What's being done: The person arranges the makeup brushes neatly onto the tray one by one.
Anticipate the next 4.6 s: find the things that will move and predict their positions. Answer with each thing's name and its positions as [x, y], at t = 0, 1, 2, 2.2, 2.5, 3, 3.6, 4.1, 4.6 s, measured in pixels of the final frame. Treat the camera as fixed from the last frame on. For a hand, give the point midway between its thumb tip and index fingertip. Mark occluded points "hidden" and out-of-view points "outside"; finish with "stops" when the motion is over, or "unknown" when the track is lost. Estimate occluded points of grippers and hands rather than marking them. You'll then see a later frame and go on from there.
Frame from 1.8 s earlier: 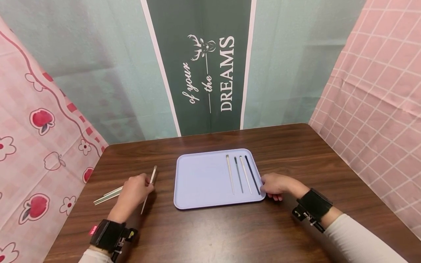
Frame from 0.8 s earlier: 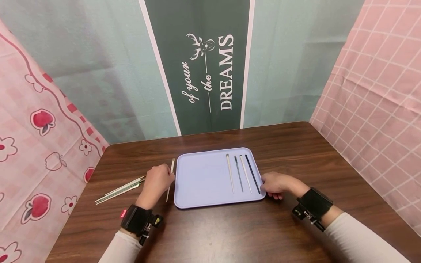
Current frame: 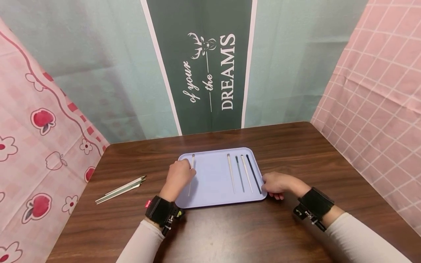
cream makeup brush: [191, 175] [216, 174] [223, 173] stops
left hand: [192, 174] [219, 174] [226, 173] [227, 174] [227, 173] [228, 174] [227, 168] [220, 167] [202, 175]

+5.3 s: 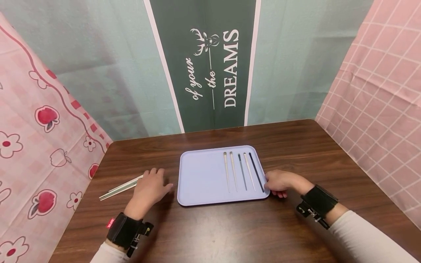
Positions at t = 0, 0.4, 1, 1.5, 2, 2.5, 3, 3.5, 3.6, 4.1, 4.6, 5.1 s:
short white makeup brush: [125, 188] [125, 188] [125, 188] [125, 188] [130, 187] [129, 191] [130, 191] [137, 196] [139, 196] [152, 191] [162, 185] [172, 181]
left hand: [169, 181] [153, 184] [137, 190] [131, 193] [130, 194] [128, 194] [133, 192] [142, 192] [144, 192] [155, 188] [165, 182] [177, 177]

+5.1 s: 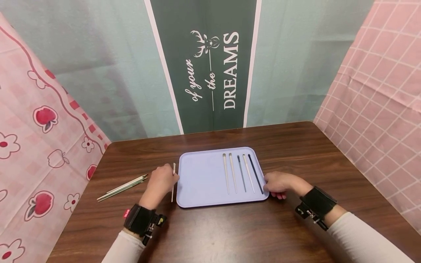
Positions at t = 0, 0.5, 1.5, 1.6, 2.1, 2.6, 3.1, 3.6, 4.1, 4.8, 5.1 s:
short white makeup brush: [173, 182] [183, 179] [200, 176] [201, 176] [209, 176] [215, 175] [218, 176] stops
left hand: [176, 178] [186, 175] [202, 171] [203, 170] [210, 170] [217, 170] [221, 171] [222, 171] [222, 171] [220, 169] [209, 170]

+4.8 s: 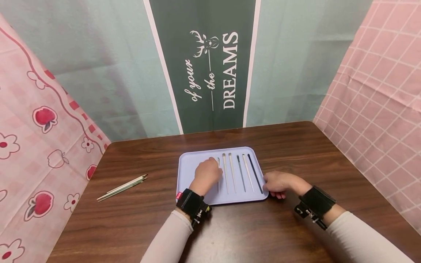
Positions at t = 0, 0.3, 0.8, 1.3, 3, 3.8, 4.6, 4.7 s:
green makeup brush: [121, 191] [121, 191] [121, 191] [121, 191] [130, 188] [129, 189] [141, 189] [142, 189]
left hand: [220, 169] [209, 170] [189, 175] [165, 182] [129, 191] [132, 191] [142, 185] [143, 185]

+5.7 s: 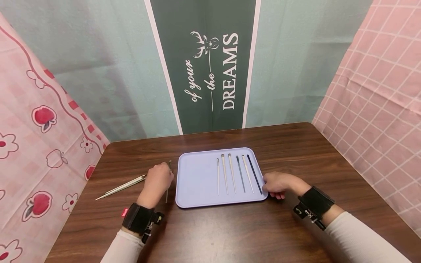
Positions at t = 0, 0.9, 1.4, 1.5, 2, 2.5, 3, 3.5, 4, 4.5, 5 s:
green makeup brush: [168, 181] [191, 177] [199, 177] [201, 177] [207, 178] [209, 178] stops
left hand: [171, 175] [193, 171] [202, 170] [204, 171] [210, 171] [213, 171] [214, 171] [213, 172] [213, 172] [211, 170] [198, 172]

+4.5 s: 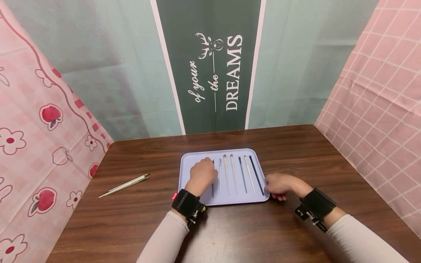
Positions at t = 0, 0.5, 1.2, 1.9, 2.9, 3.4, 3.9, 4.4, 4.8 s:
thin olive green makeup brush: [128, 183] [128, 183] [128, 183] hidden hidden hidden [131, 186] [132, 190] [136, 188]
left hand: [214, 170] [200, 171] [176, 176] [143, 186] [132, 191] [131, 189] [127, 188] [130, 193] [136, 189]

